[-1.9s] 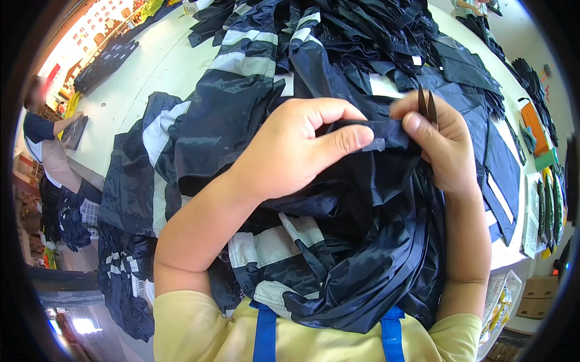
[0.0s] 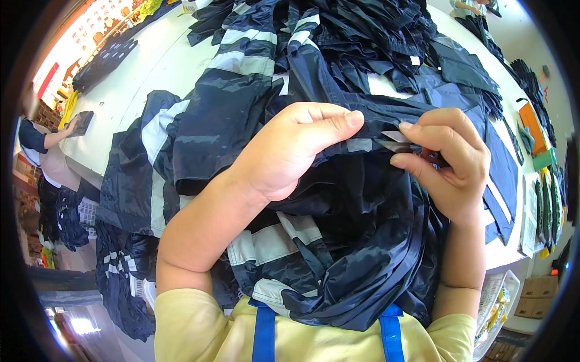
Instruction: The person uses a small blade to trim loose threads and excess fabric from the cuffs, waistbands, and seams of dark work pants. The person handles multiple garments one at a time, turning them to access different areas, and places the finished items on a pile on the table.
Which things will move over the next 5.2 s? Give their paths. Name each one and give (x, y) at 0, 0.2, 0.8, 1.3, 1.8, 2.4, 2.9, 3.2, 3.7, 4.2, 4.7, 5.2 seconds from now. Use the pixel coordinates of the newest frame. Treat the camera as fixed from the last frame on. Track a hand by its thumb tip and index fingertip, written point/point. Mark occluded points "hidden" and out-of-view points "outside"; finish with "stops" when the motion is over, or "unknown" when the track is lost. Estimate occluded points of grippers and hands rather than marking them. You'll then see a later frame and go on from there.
small metal thread snips: (406, 145) (391, 149) (375, 152) (374, 153) (376, 154) (375, 156) (442, 113) (375, 140) (402, 98) (397, 114) (366, 219) (463, 130)
dark work pants with reflective stripes: (304, 91) (303, 92) (304, 94) (304, 96) (304, 96) (305, 96) (295, 99) (282, 91) (273, 83) (264, 97) (322, 106) (342, 110)
left hand: (357, 119)/(371, 127) (361, 119)/(375, 131) (370, 127)/(379, 141) (368, 128)/(376, 141) (369, 128)/(378, 139) (371, 129)/(379, 144) (390, 186)/(380, 191) (392, 252)/(393, 216) (271, 86)/(307, 59) (133, 154)/(148, 146) (383, 113)/(396, 78) (313, 113)/(308, 94)
right hand: (398, 159)/(409, 133) (393, 165)/(403, 138) (388, 168)/(394, 146) (387, 167)/(393, 146) (389, 168)/(396, 149) (390, 171)/(396, 152) (411, 134)/(420, 86) (358, 160)/(349, 114) (385, 121)/(374, 108) (399, 116)/(393, 105) (382, 218)/(373, 198) (438, 130)/(433, 115)

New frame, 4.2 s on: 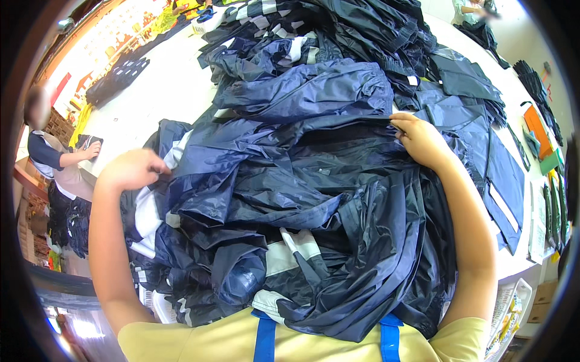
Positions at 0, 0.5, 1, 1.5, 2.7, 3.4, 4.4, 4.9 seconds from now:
small metal thread snips: (400, 134) (366, 236) (459, 146) (389, 178) hidden (386, 177) (377, 179) (371, 188)
dark work pants with reflective stripes: (272, 122) (325, 131) (340, 136) (295, 156) (286, 123) (286, 137) (292, 137) (286, 137)
left hand: (150, 171)/(165, 164) (385, 134)/(396, 98) (313, 140)/(308, 123) (282, 173)/(265, 158) (290, 150)/(319, 139) (316, 173)/(310, 150) (315, 175)/(312, 154) (310, 172)/(306, 152)
right hand: (401, 136)/(395, 125) (381, 235)/(373, 216) (433, 148)/(429, 134) (351, 190)/(346, 154) (366, 113)/(367, 102) (379, 199)/(381, 130) (376, 195)/(387, 175) (375, 206)/(382, 183)

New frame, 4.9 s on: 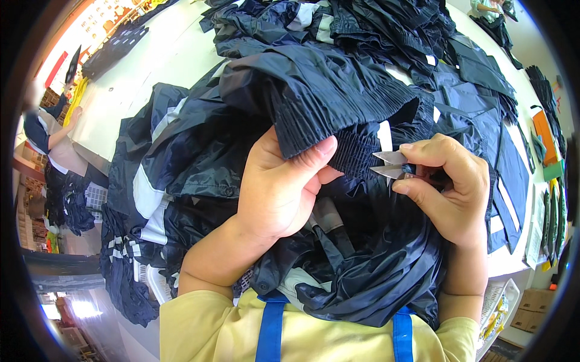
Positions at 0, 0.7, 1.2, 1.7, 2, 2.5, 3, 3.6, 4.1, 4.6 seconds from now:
small metal thread snips: (397, 166) (397, 167) (404, 162) (407, 165) (390, 179) (402, 170) (420, 176) (425, 200) (405, 166) (424, 177)
left hand: (330, 139)/(327, 115) (334, 143)/(331, 118) (334, 145)/(333, 117) (338, 146)/(336, 123) (331, 145)/(339, 117) (331, 146)/(337, 121) (340, 152)/(343, 126) (340, 157)/(344, 128) (342, 160)/(344, 131) (341, 161)/(338, 129)
right hand: (399, 186)/(411, 161) (398, 186)/(412, 163) (405, 180)/(418, 157) (406, 183)/(421, 161) (395, 196)/(406, 172) (399, 190)/(413, 166) (400, 189)/(412, 157) (413, 236)/(415, 174) (393, 186)/(414, 164) (384, 205)/(420, 158)

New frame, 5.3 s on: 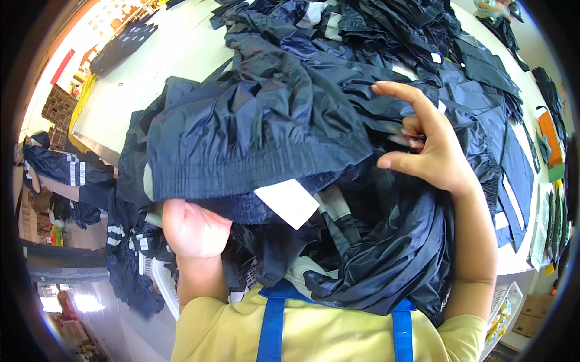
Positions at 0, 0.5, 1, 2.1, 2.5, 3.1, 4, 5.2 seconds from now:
small metal thread snips: (405, 136) (426, 142) hidden hidden (397, 266) (370, 134) (347, 100) (335, 126)
dark work pants with reflective stripes: (263, 122) (249, 107) (314, 96) (325, 129) (317, 130) (300, 126) (282, 125) (286, 125)
left hand: (166, 185)/(187, 143) (177, 151)/(222, 101) (317, 206)/(308, 137) (301, 130)/(293, 122) (294, 155)/(288, 109) (290, 146)/(296, 116) (296, 150)/(305, 131) (297, 151)/(307, 133)
right hand: (387, 161)/(385, 88) (391, 163)/(407, 59) (440, 113)/(434, 75) (393, 247)/(383, 238) (392, 252)/(385, 240) (347, 142)/(346, 126) (319, 126)/(309, 96) (342, 145)/(333, 116)

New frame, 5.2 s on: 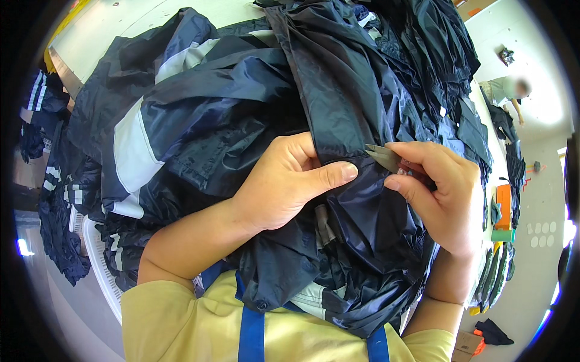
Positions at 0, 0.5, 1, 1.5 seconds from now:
small metal thread snips: (394, 161) (477, 159) (465, 220) (545, 170)
dark work pants with reflective stripes: (344, 136) (355, 139) (387, 157) (445, 127)
left hand: (351, 171)/(362, 155) (339, 172)/(338, 128) (334, 173)/(344, 74) (432, 75)/(469, 75)
right hand: (393, 181)/(398, 151) (445, 168)/(452, 162) (430, 241)/(454, 165) (533, 175)/(531, 156)

